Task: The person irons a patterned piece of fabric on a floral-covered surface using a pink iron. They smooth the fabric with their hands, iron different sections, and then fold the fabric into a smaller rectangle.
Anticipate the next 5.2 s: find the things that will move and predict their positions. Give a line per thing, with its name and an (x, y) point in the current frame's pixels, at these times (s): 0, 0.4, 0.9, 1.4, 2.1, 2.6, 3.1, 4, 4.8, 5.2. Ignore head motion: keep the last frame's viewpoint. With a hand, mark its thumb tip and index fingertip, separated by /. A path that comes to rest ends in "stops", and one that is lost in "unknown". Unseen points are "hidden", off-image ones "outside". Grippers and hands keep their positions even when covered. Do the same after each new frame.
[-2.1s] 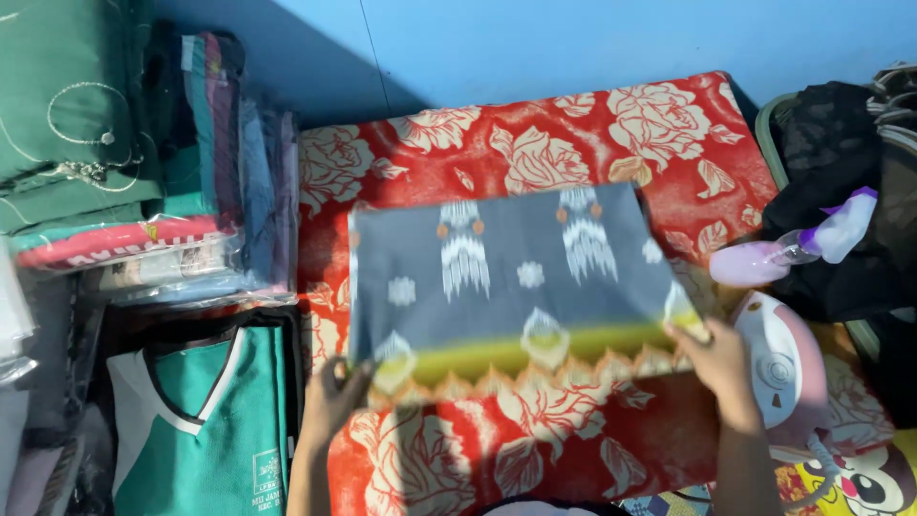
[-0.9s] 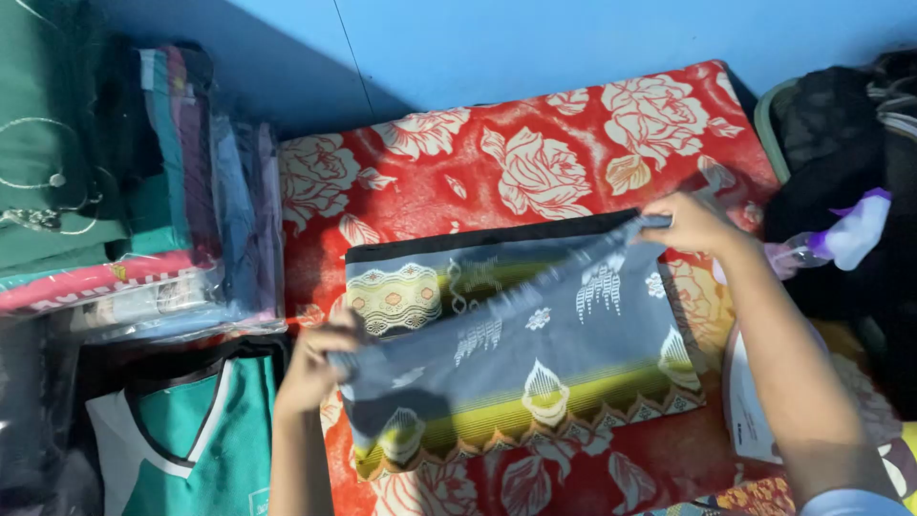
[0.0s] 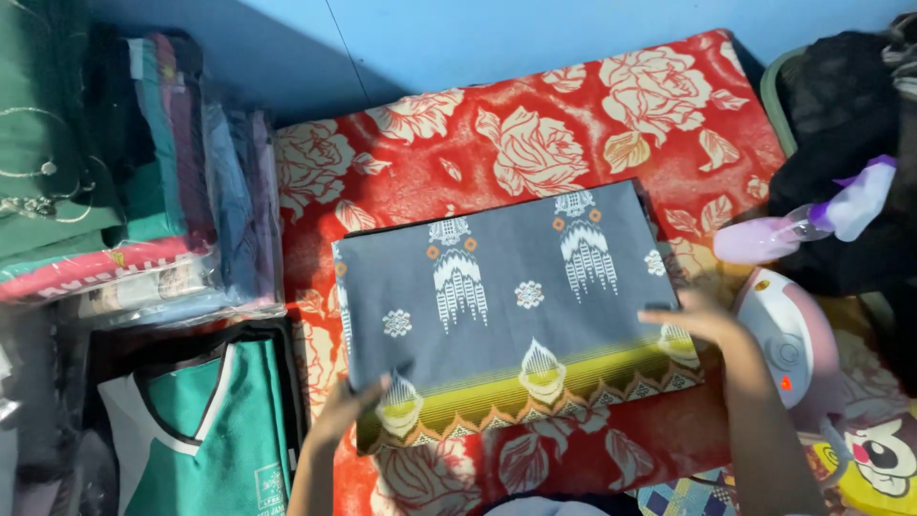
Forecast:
grey patterned fabric: (509, 312) (509, 311) (559, 391) (510, 175) (501, 297) (496, 297) (506, 312) stops
purple spray bottle: (802, 225) (802, 225) (802, 225) (802, 225) (802, 225) (802, 225) (802, 225) (802, 225) (623, 506) (737, 486)
left hand: (390, 381)/(385, 378) (378, 426)/(372, 437) (146, 448)/(189, 462) (135, 178)/(170, 206) (359, 415)/(358, 424) (343, 306)/(332, 309) (449, 377)/(436, 342) (373, 327)/(348, 301) (344, 418)/(326, 391) (345, 416)/(324, 392)
right hand: (638, 317)/(662, 320) (679, 351)/(676, 345) (892, 267)/(887, 261) (799, 64)/(799, 71) (668, 333)/(685, 331) (656, 279)/(663, 293) (530, 349)/(533, 311) (852, 248)/(874, 251) (602, 472)/(581, 458) (717, 448)/(715, 416)

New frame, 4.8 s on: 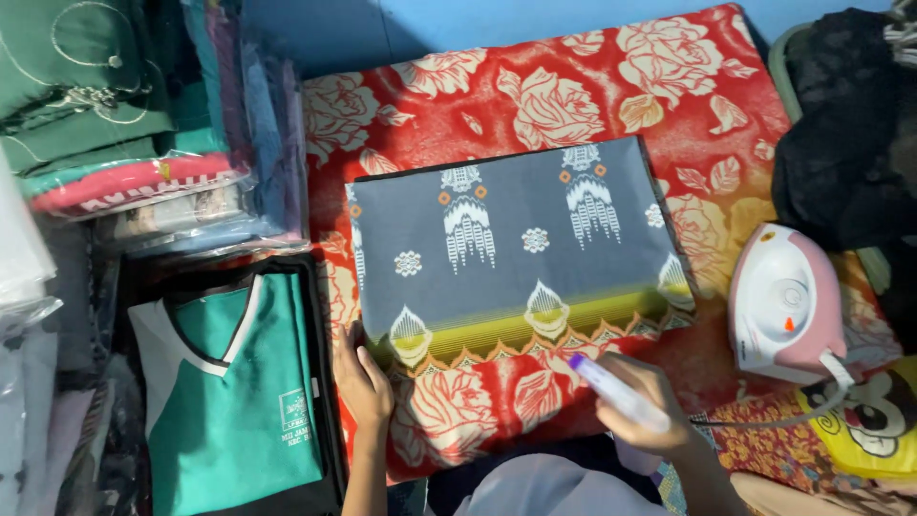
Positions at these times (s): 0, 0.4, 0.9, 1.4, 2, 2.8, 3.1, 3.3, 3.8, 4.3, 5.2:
pink and white iron: (785, 304) (785, 304) (785, 304) (789, 309) (427, 311) (335, 246) (344, 244) (334, 287) (351, 340) (356, 351) (438, 272)
purple spray bottle: (630, 413) (734, 412) (786, 190) stops
left hand: (359, 352)/(343, 327) (360, 350)/(341, 327) (390, 347)/(361, 329) (393, 351)/(363, 333) (393, 347)/(360, 322) (400, 367)/(373, 332) (399, 365)/(363, 335) (390, 366)/(357, 336) (370, 371)/(345, 341) (362, 376)/(343, 344) (445, 322)/(412, 289)
right hand: (608, 396)/(589, 382) (715, 382)/(714, 351) (781, 169)/(845, 153) (790, 309)/(811, 283) (440, 281)/(441, 247) (384, 215)/(383, 190) (385, 204)/(391, 178) (390, 256)/(380, 234) (415, 316)/(400, 294) (420, 317)/(399, 307) (474, 234)/(483, 212)

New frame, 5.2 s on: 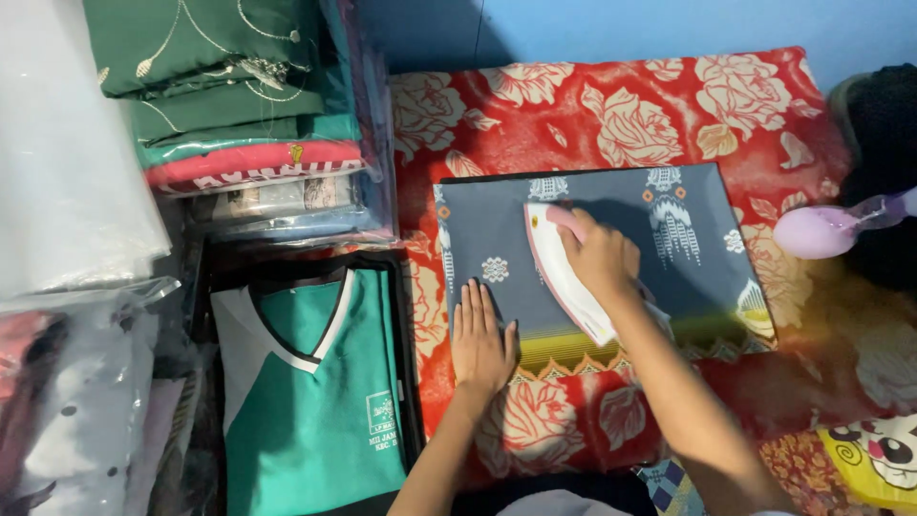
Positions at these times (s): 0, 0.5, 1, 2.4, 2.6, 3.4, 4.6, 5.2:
pink and white iron: (573, 272) (568, 272) (680, 269) (641, 226) (714, 244) (710, 272) (703, 234) (653, 313)
left hand: (516, 325)/(484, 289) (502, 320)/(474, 286) (512, 315)/(475, 280) (505, 314)/(471, 280) (505, 313)/(474, 278) (501, 312)/(471, 281) stops
right hand: (560, 240)/(568, 219) (539, 249)/(537, 227) (660, 246)/(661, 221) (598, 205)/(626, 204) (702, 192)/(731, 207) (685, 233)/(693, 223) (678, 188)/(695, 182) (604, 287)/(603, 274)

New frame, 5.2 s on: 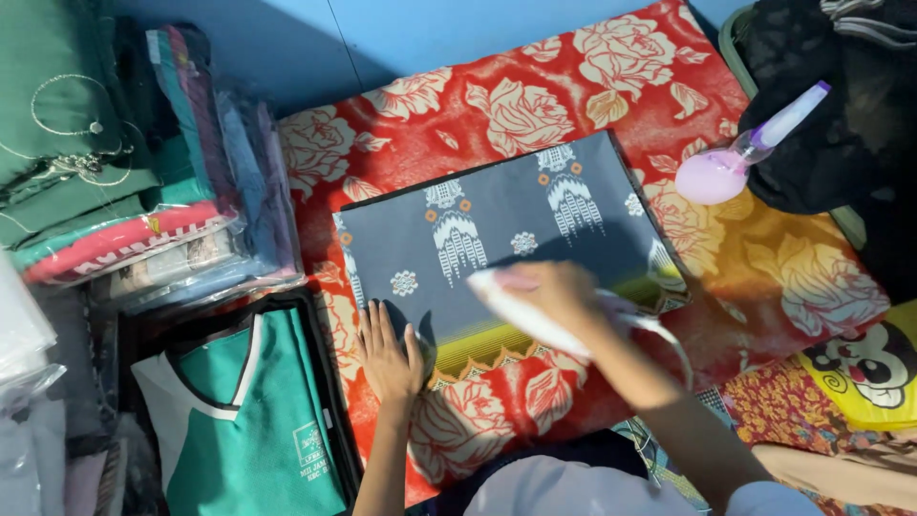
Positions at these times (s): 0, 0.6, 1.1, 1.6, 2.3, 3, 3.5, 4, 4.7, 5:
grey patterned fabric: (507, 252) (507, 252) (504, 265) (554, 308) (491, 257) stops
pink and white iron: (542, 305) (737, 270) stops
purple spray bottle: (745, 152) (745, 152) (745, 152) (745, 152) (745, 152) (745, 152) (745, 152) (640, 277) (705, 368) (746, 326)
left hand: (412, 328)/(383, 305) (435, 391)/(418, 346) (371, 367)/(374, 342) (252, 352)/(257, 360) (371, 342)/(362, 361) (453, 325)/(432, 287) (408, 337)/(367, 313) (394, 366)/(363, 340) (386, 370)/(361, 344) (386, 367)/(359, 343)
right hand: (501, 286)/(503, 273) (672, 267)/(671, 249) (686, 282)/(664, 261) (810, 172)/(820, 170) (628, 237)/(654, 254) (503, 295)/(491, 265) (736, 160)/(816, 153) (640, 254)/(624, 259) (684, 336)/(676, 330) (746, 297)/(736, 301)

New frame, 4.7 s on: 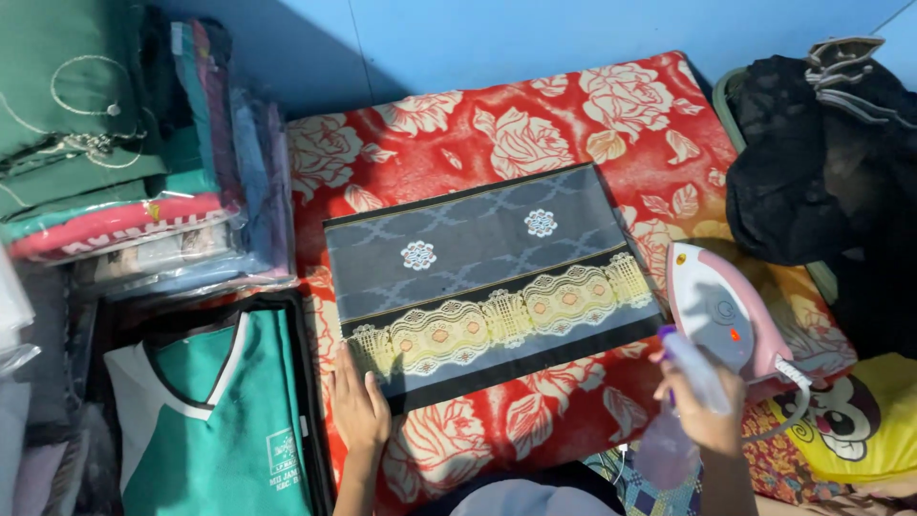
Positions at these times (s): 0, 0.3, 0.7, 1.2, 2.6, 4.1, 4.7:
pink and white iron: (724, 308) (724, 308) (724, 308) (712, 304) (302, 278) (369, 402) (459, 358)
purple spray bottle: (685, 401) (728, 362) (724, 191) (721, 180) stops
left hand: (368, 375)/(345, 346) (368, 373)/(344, 345) (382, 375)/(353, 343) (392, 380)/(356, 351) (389, 387)/(347, 354) (344, 410)/(310, 376) (390, 351)/(356, 328)
right hand: (666, 368)/(659, 361) (729, 335)/(719, 338) (733, 164)/(793, 162) (728, 273)/(732, 300) (342, 246)/(362, 226) (386, 393)/(400, 363) (447, 327)/(476, 328)

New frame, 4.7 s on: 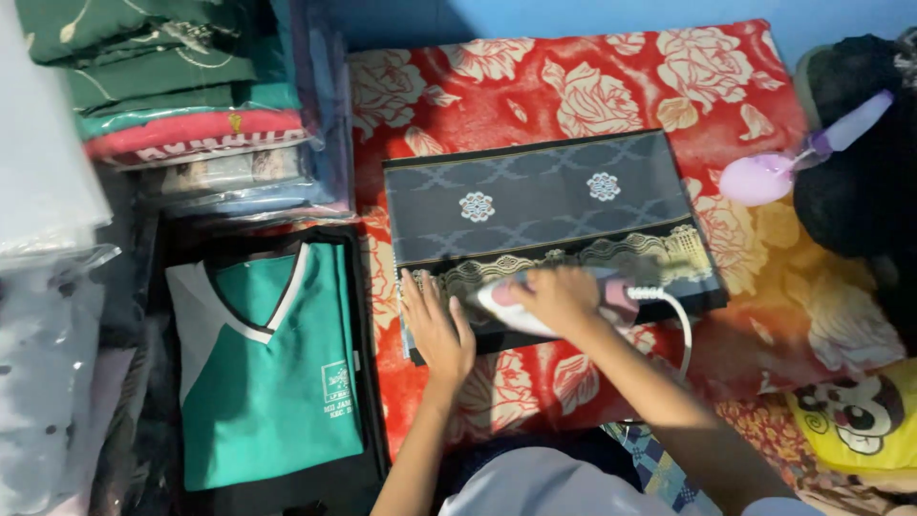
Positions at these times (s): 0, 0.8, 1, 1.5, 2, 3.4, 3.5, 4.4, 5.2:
pink and white iron: (556, 301) (643, 293) (641, 255) (510, 229) (484, 221) (591, 197) (599, 206) (703, 290) (599, 200)
left hand: (455, 299)/(424, 272) (473, 292)/(443, 262) (470, 297)/(438, 266) (467, 300)/(427, 273) (465, 297)/(422, 271) stops
right hand: (511, 282)/(536, 288) (615, 277)/(635, 272) (620, 222)/(632, 207) (477, 210)/(476, 185) (456, 198)/(451, 167) (576, 155)/(591, 132) (585, 166)/(599, 141) (697, 247)/(710, 235) (583, 158)/(600, 152)

